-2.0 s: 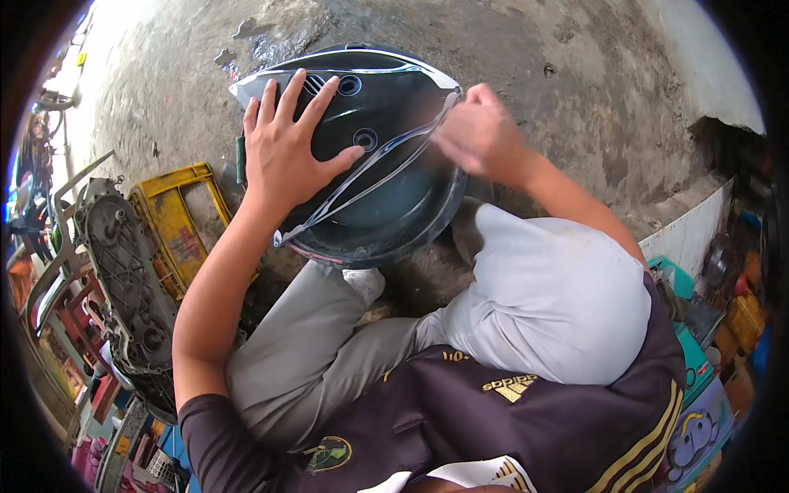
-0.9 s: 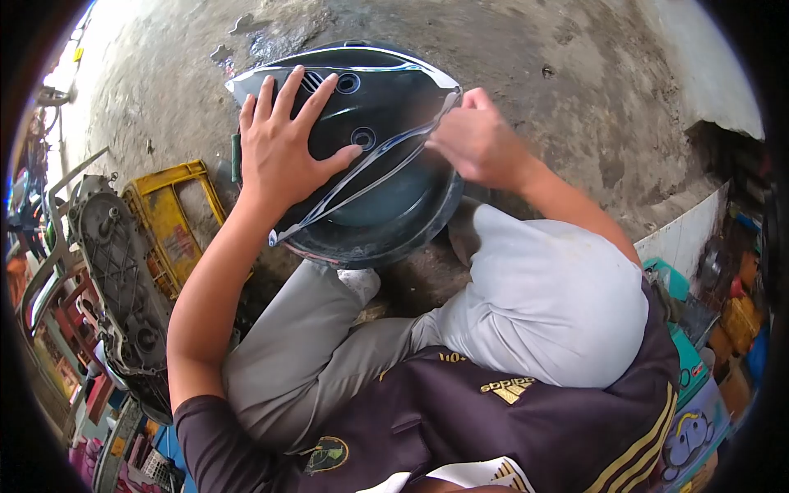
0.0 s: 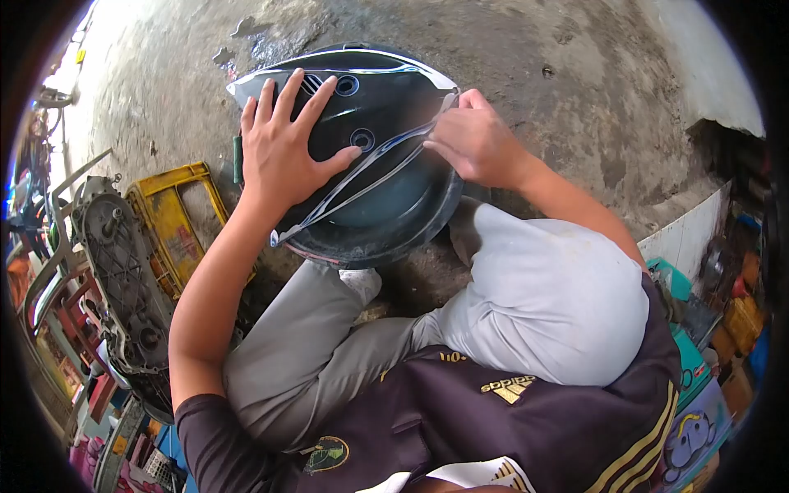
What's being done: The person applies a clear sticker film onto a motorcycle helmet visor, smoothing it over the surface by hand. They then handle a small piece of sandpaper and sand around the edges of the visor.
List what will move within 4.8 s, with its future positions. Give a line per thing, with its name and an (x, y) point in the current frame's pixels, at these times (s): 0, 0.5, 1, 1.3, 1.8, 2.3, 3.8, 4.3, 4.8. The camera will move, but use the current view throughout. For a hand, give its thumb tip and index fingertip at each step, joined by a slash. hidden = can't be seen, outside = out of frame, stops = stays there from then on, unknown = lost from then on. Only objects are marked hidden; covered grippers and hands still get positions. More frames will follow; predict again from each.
small piece of sandpaper: (451, 98) (451, 97) (451, 97) (451, 97) hidden hidden (460, 100) (464, 110) (459, 102)
right hand: (434, 136)/(448, 134) (444, 110)/(461, 113) (450, 105)/(462, 107) (446, 110)/(461, 112) (437, 133)/(451, 131) (438, 128)/(450, 127) (458, 105)/(467, 105) (454, 125)/(464, 111) (460, 116)/(463, 105)

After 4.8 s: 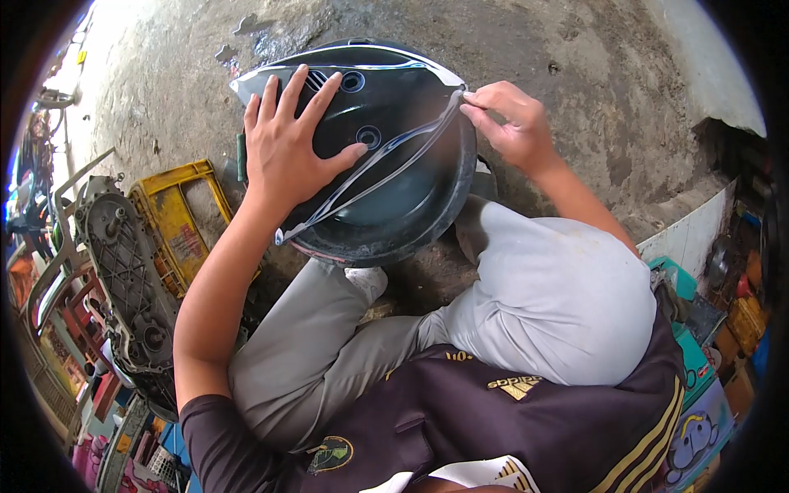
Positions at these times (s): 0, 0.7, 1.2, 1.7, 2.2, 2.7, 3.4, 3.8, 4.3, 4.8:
small piece of sandpaper: (466, 99) (469, 96) (473, 94) (475, 95) (471, 89) (470, 88) (468, 86) (469, 92) (538, 85) (468, 121)
right hand: (468, 113)/(470, 102) (471, 103)/(467, 89) (474, 100)/(469, 91) (467, 101)/(470, 94) (465, 99)/(488, 102) (467, 101)/(489, 98) (467, 98)/(498, 88) (462, 105)/(490, 100) (545, 83)/(538, 79) (449, 164)/(449, 172)

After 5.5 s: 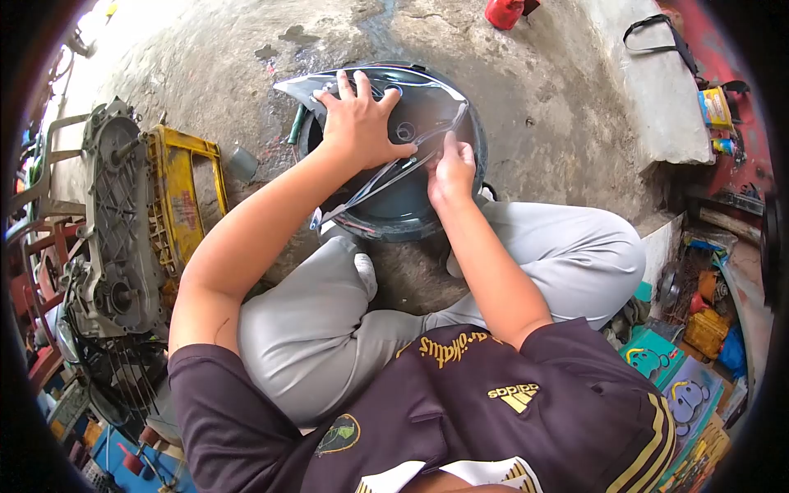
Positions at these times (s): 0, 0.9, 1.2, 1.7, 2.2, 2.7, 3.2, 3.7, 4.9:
left hand: (406, 150)/(389, 91) (404, 151)/(388, 92) (403, 149)/(388, 91) (403, 150)/(387, 92) (403, 147)/(391, 89) (402, 149)/(397, 91) (404, 148)/(398, 93) (404, 148)/(395, 91) (411, 144)/(405, 89)
right hand: (450, 134)/(444, 145) (445, 138)/(439, 150) (446, 136)/(440, 147) (449, 134)/(445, 146) (456, 132)/(447, 140) (459, 135)/(445, 137) (457, 136)/(440, 133) (451, 140)/(432, 143) (469, 130)/(449, 119)

